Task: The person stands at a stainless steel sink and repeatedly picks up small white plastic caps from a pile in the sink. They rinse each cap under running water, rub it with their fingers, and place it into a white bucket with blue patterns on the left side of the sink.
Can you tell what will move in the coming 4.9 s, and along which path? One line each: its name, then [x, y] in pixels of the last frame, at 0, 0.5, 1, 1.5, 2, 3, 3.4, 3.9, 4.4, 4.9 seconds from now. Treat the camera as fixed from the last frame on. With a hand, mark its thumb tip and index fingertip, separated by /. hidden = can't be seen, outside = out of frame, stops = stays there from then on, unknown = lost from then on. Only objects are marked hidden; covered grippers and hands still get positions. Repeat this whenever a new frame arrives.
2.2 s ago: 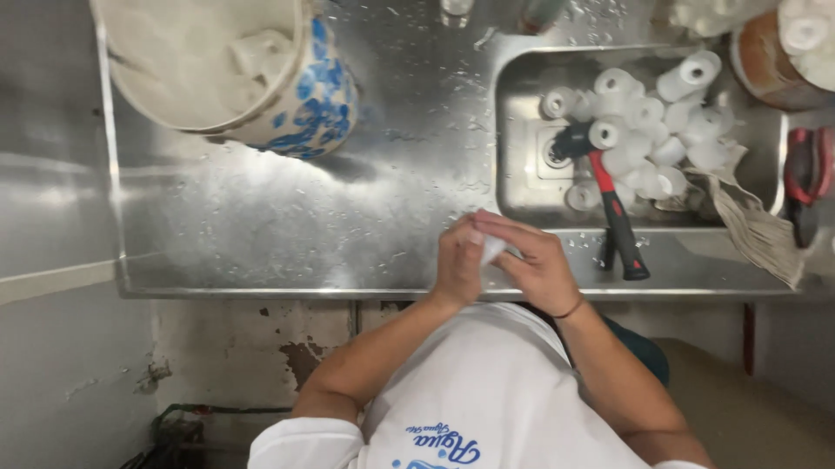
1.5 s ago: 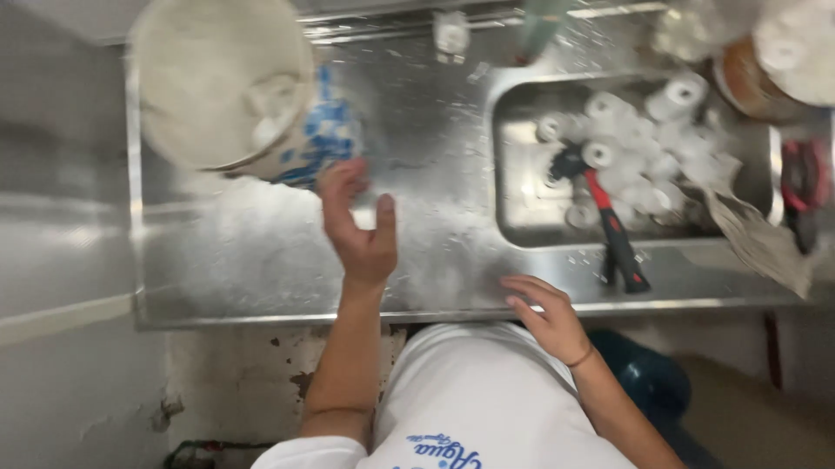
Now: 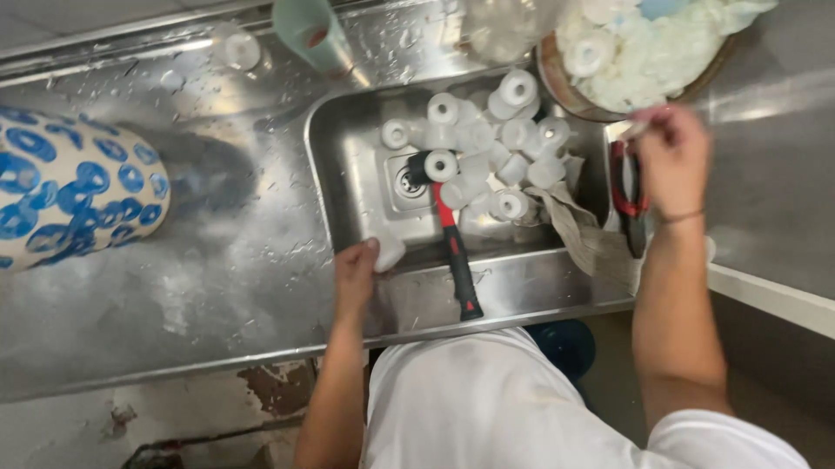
white plastic cap: [388, 251] [365, 291] [274, 348] outside hidden hidden hidden hidden hidden hidden
white plastic cap: [394, 134] [394, 134] [394, 134] [394, 134] [394, 134] [379, 255] [379, 251] [347, 286] [255, 333] outside
left hand: [375, 242]/[383, 260] [373, 254]/[394, 274] [302, 308]/[329, 310] outside [365, 228]/[366, 198] [386, 270]/[377, 275] [375, 251]/[386, 257] [352, 253]/[370, 270] [270, 300]/[293, 307] outside
right hand: [633, 138]/[631, 121] [378, 305]/[382, 292] [279, 348]/[276, 327] [325, 353]/[323, 330] [397, 356]/[393, 339] [669, 31]/[669, 27] [596, 136]/[611, 134] [351, 305]/[364, 293] [249, 346]/[246, 323] [308, 348]/[306, 329]

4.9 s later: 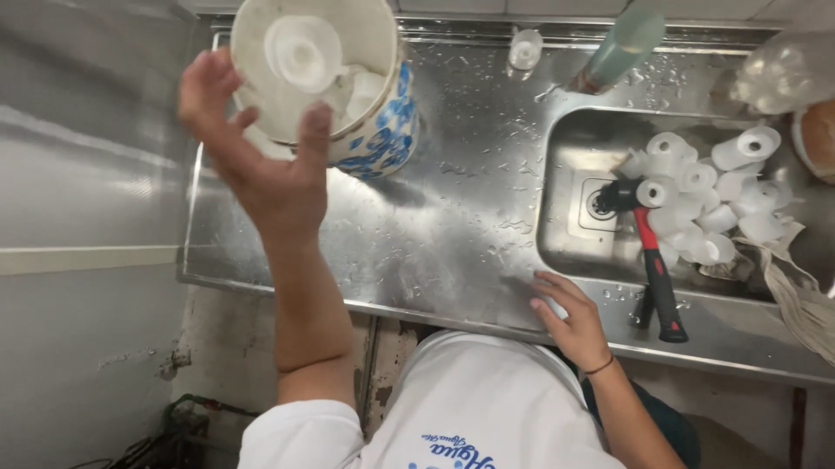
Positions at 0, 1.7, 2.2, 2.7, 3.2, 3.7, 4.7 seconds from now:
white plastic cap: hidden [597, 264] [591, 249] [553, 274] [503, 261] [492, 251] [539, 285]
small pale green cap seal: hidden hidden [628, 272] [572, 266] [503, 260] [491, 248] hidden
left hand: [328, 111]/[224, 71] [609, 263]/[595, 274] [581, 227]/[597, 248] [550, 251]/[561, 272] [530, 284]/[494, 249] [518, 278]/[477, 263] [559, 308]/[547, 277]

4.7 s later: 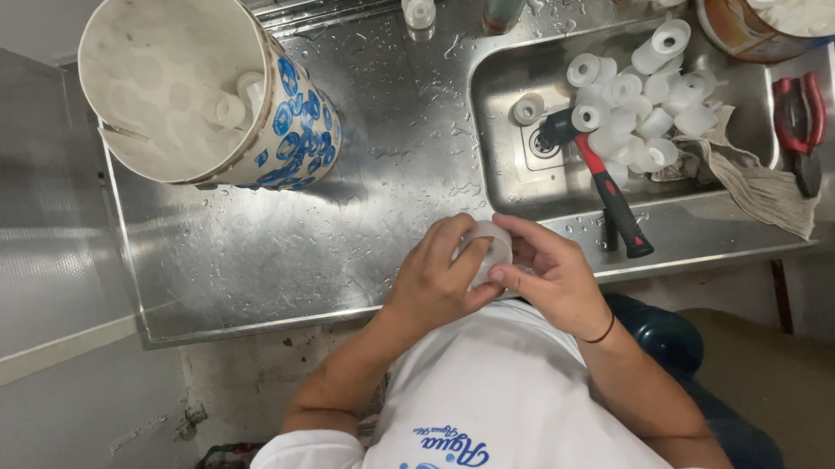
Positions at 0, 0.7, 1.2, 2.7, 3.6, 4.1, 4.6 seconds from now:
white plastic cap: [485, 250] [490, 256] [197, 96] hidden hidden hidden hidden
white plastic cap: [527, 109] [527, 109] [527, 109] [552, 202] [529, 221] [442, 253] hidden
left hand: [508, 268]/[489, 240] [511, 274]/[492, 248] [295, 169]/[176, 156] [536, 210]/[546, 220] [528, 205]/[533, 220] [454, 244]/[448, 242] [328, 175]/[269, 152]
right hand: [495, 273]/[497, 224] [497, 284]/[507, 228] [582, 270]/[570, 255] outside [530, 236]/[525, 196] [452, 257]/[450, 226] [539, 273]/[533, 263]

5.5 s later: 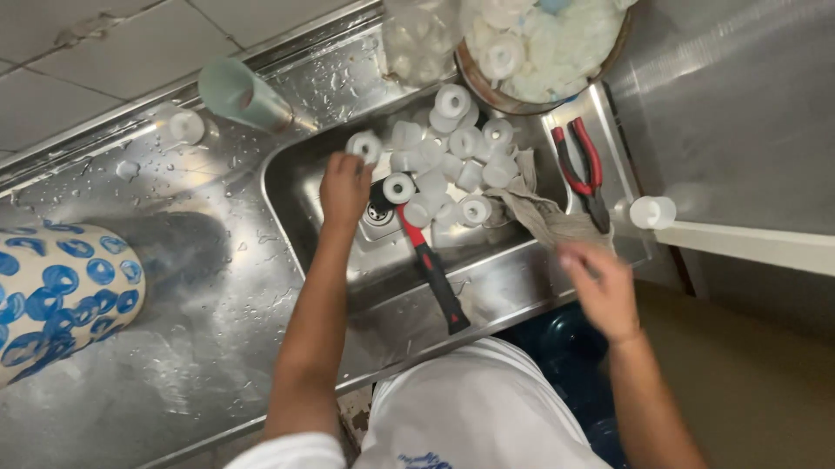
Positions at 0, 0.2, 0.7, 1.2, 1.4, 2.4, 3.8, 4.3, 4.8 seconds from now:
white plastic cap: [364, 147] [346, 240] [354, 306] [359, 308] [336, 338] outside hidden hidden hidden
white plastic cap: [406, 134] [406, 134] [406, 134] [406, 134] [406, 134] [406, 134] [379, 163] [342, 298] [342, 301]
left hand: [367, 171]/[362, 169] [357, 234]/[347, 238] [338, 304]/[361, 300] [355, 279]/[378, 288] [340, 309]/[355, 324] outside [368, 179]/[368, 170] [330, 297]/[339, 293] [333, 299]/[356, 279]
right hand: [565, 257]/[560, 244] [558, 80]/[560, 70] [547, 97]/[538, 79] [373, 336]/[367, 329] [323, 376]/[324, 312] [344, 373]/[337, 354] [572, 105]/[567, 95] unknown

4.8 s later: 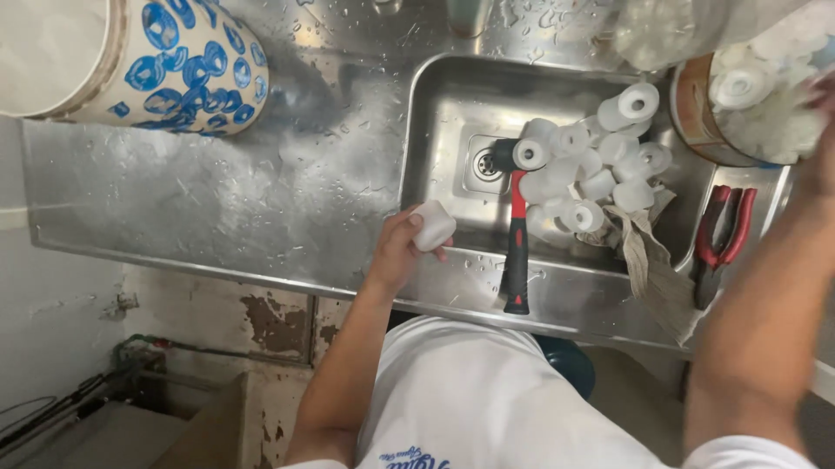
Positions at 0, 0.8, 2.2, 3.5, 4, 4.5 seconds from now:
white plastic cap: [432, 225] [383, 258] [323, 266] outside hidden hidden
white plastic cap: [528, 154] [528, 154] [528, 154] [528, 154] [528, 154] [503, 143]
left hand: [423, 219]/[446, 214] [402, 233]/[408, 243] [342, 231]/[359, 254] outside [450, 192]/[482, 168] [509, 160]/[483, 155]

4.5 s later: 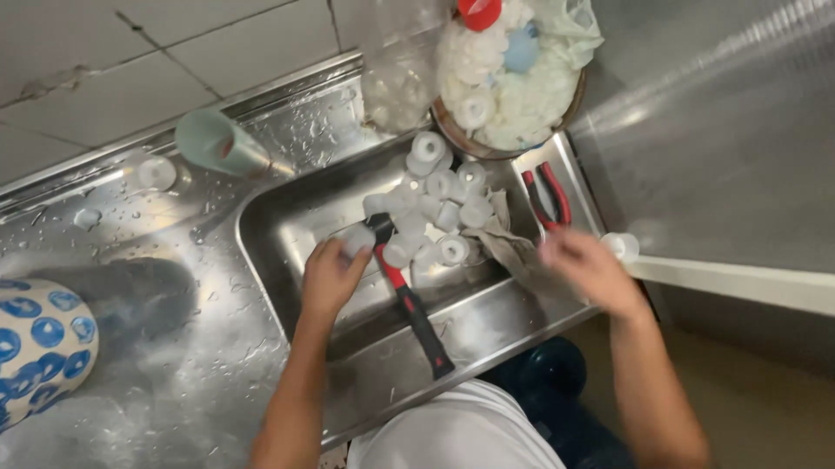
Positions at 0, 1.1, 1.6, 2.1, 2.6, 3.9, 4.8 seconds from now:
white plastic cap: [356, 240] [379, 316] [257, 446] outside hidden hidden hidden
white plastic cap: hidden hidden hidden hidden hidden [322, 362] [382, 349]
left hand: [369, 250]/[348, 257] [380, 288]/[396, 310] [255, 403]/[285, 416] outside outside [313, 374]/[312, 353] [371, 328]/[391, 343]
right hand: [546, 255]/[541, 254] [391, 337]/[392, 325] outside/[228, 436] outside [394, 440]/[385, 425] [481, 49]/[481, 31] [385, 370]/[396, 317]

